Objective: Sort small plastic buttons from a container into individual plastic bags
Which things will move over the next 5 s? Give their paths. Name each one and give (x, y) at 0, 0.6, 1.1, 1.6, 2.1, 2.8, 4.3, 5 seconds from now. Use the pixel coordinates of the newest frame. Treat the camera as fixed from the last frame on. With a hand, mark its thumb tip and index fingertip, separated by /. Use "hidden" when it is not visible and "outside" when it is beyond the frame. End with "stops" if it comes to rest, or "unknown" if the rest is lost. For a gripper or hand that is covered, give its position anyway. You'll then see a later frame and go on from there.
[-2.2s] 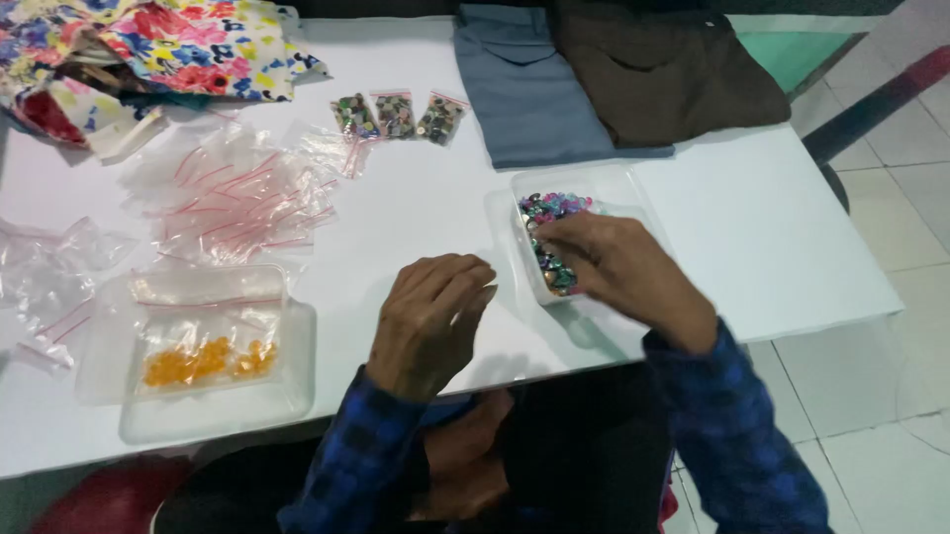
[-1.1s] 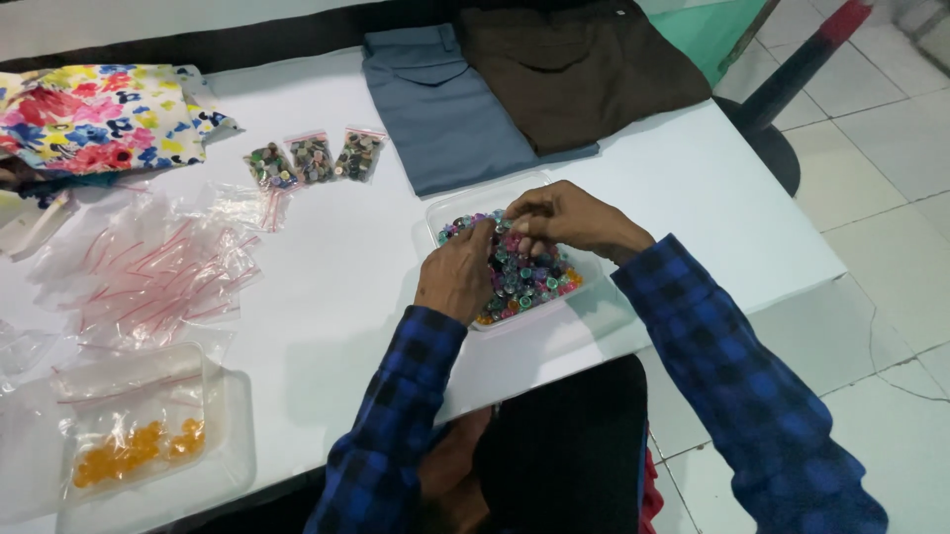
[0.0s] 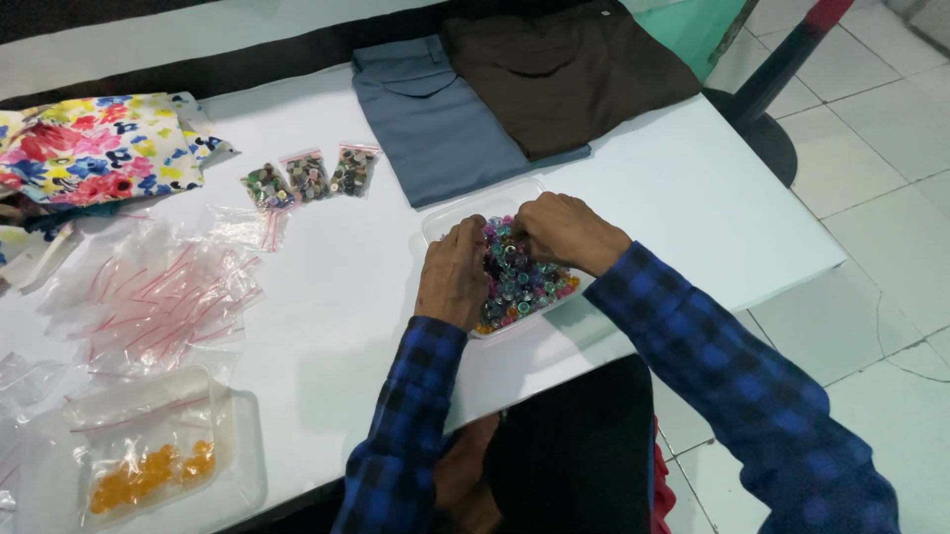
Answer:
left hand: (478, 251)/(484, 228) (475, 255)/(481, 221) (465, 268)/(478, 217) (470, 255)/(475, 221) (493, 264)/(489, 253) (471, 262)/(471, 262) (473, 263)/(475, 256) (475, 258)/(474, 255)
right hand: (533, 240)/(536, 242) (503, 250)/(490, 247) (518, 234)/(513, 212) (506, 227)/(494, 235) (514, 259)/(490, 246) (525, 247)/(515, 251) (518, 230)/(511, 220) (520, 238)/(525, 241)

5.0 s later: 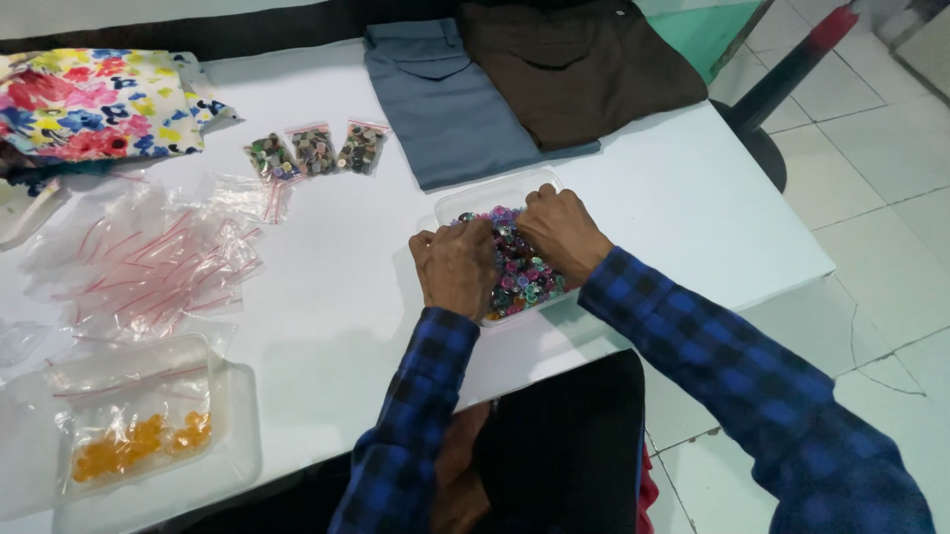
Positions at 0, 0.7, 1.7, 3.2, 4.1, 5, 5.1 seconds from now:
small bunch of orange buttons: hidden hidden (505, 230) hidden hidden (493, 241) (473, 261)
left hand: (492, 243)/(491, 240) (491, 247)/(491, 235) (500, 242)/(502, 229) (497, 244)/(493, 235) (499, 242)/(493, 240) (490, 245)/(483, 240) (468, 269)/(460, 260)
right hand: (536, 226)/(541, 230) (535, 222)/(540, 225) (514, 228)/(506, 229) (562, 223)/(561, 218) (544, 227)/(541, 221) (505, 240)/(496, 229) (481, 261)/(474, 250)

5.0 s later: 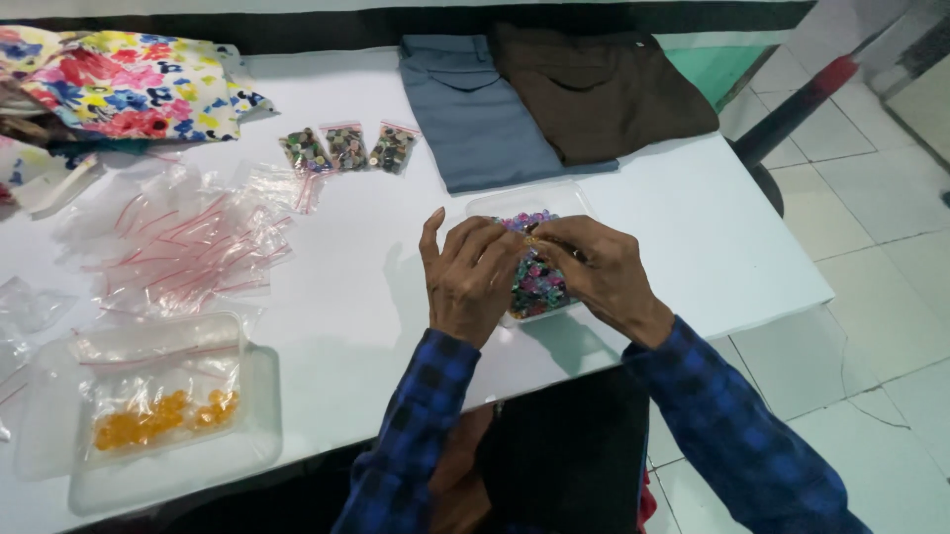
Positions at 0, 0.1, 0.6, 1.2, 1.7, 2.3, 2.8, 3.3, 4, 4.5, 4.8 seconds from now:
small bunch of orange buttons: (527, 240) (511, 256) (381, 331) (394, 331) (398, 330) (400, 334) (396, 333) (400, 335) (400, 335) (406, 337) (407, 339)
left hand: (523, 244)/(518, 238) (503, 264)/(497, 255) (379, 338)/(378, 331) (389, 340)/(383, 330) (390, 338)/(385, 331) (388, 345)/(390, 334) (389, 345)/(388, 330) (391, 343)/(384, 334) (391, 343)/(380, 338) (397, 347)/(394, 334) (407, 352)/(395, 321)
right hand: (539, 240)/(532, 229) (519, 256)/(514, 245) (388, 339)/(387, 340) (392, 339)/(389, 318) (394, 341)/(394, 319) (395, 346)/(392, 328) (391, 347)/(393, 326) (401, 347)/(401, 314) (403, 347)/(401, 316) (410, 344)/(407, 321) (413, 349)/(411, 316)

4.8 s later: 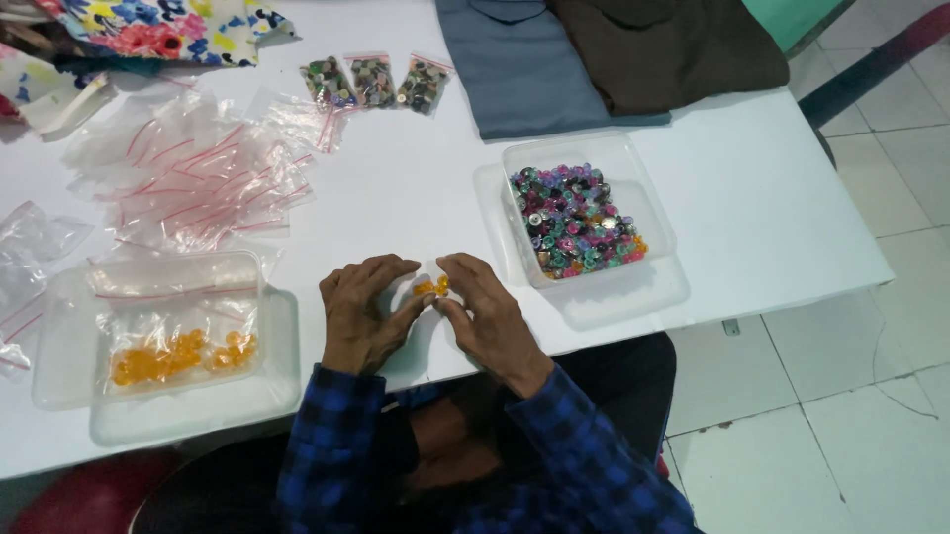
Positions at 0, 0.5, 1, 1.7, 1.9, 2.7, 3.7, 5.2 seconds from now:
left hand: (431, 300)/(421, 266) (554, 243)/(563, 224) (560, 213)/(580, 194) (546, 204)/(559, 179) (564, 204)/(564, 174) (550, 195)/(559, 184) (502, 212)/(500, 196) (424, 301)/(413, 297)
right hand: (439, 297)/(439, 261) (626, 241)/(616, 209) (608, 176)/(574, 165) (579, 194)/(568, 186) (581, 191)/(577, 190) (580, 182)/(573, 176) (556, 195)/(543, 186) (432, 291)/(434, 266)

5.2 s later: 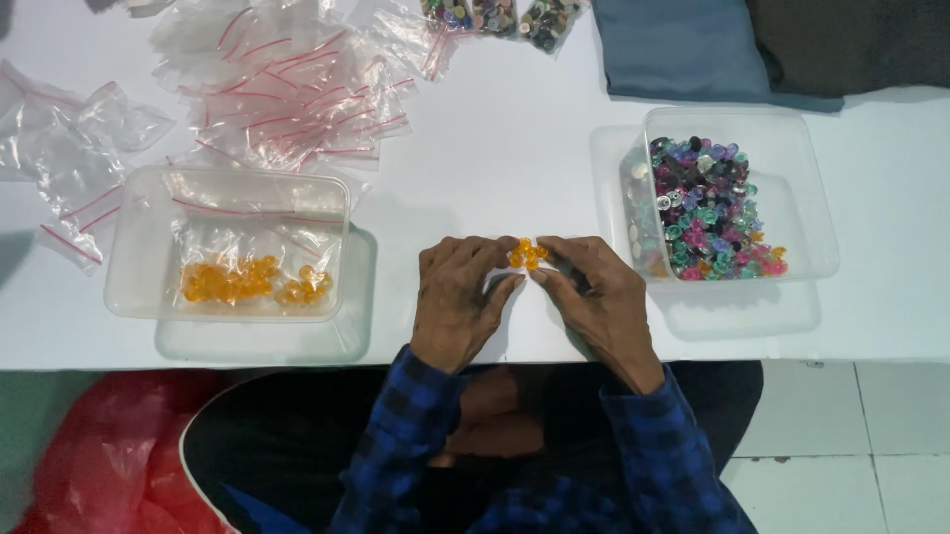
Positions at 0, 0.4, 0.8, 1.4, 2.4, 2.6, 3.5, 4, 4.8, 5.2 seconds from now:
left hand: (523, 277)/(510, 270) (523, 283)/(514, 240) (638, 251)/(646, 228) (710, 233)/(750, 203) (703, 227)/(709, 218) (696, 225)/(704, 210) (693, 180)/(709, 149) (710, 192)/(714, 185) (706, 198)/(725, 187) (709, 184)/(711, 179)
right hand: (534, 267)/(540, 239) (539, 280)/(563, 227) (844, 223)/(824, 202) (758, 205)/(749, 178) (767, 198)/(755, 191) (738, 172)/(730, 156) (733, 166)/(724, 162) (778, 200)/(758, 203) (782, 196)/(757, 187) (737, 227)/(731, 216)

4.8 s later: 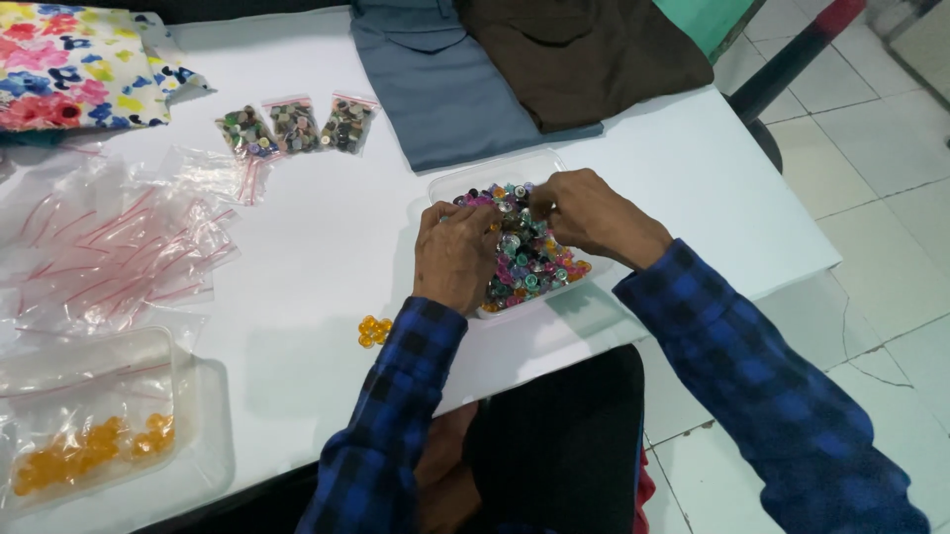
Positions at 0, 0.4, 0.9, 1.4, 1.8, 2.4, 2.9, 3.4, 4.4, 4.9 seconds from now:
small bunch of orange buttons: (374, 331) (374, 331) (374, 331) (374, 331) (374, 331) (374, 331) (374, 331) (373, 335) (372, 344) (373, 352)
small bunch of orange buttons: hidden hidden hidden (495, 221) (508, 221) hidden hidden (358, 349) hidden hidden
orange button: hidden hidden hidden hidden hidden hidden (517, 206) (402, 362) (389, 361) hidden
left hand: (495, 233)/(504, 220) (492, 221)/(493, 216) (483, 222)/(484, 213) (499, 225)/(502, 209) (502, 225)/(501, 217) (510, 218)/(510, 206) (499, 211)/(500, 209) (367, 351)/(358, 340) (368, 371)/(353, 336) (376, 376)/(357, 342)
right hand: (553, 213)/(537, 211) (548, 243)/(542, 235) (517, 192)/(499, 185) (508, 221)/(494, 207) (521, 224)/(497, 218) (521, 230)/(500, 202) (516, 214)/(506, 176) (400, 363)/(382, 352) (387, 367)/(374, 316) (388, 375)/(373, 337)

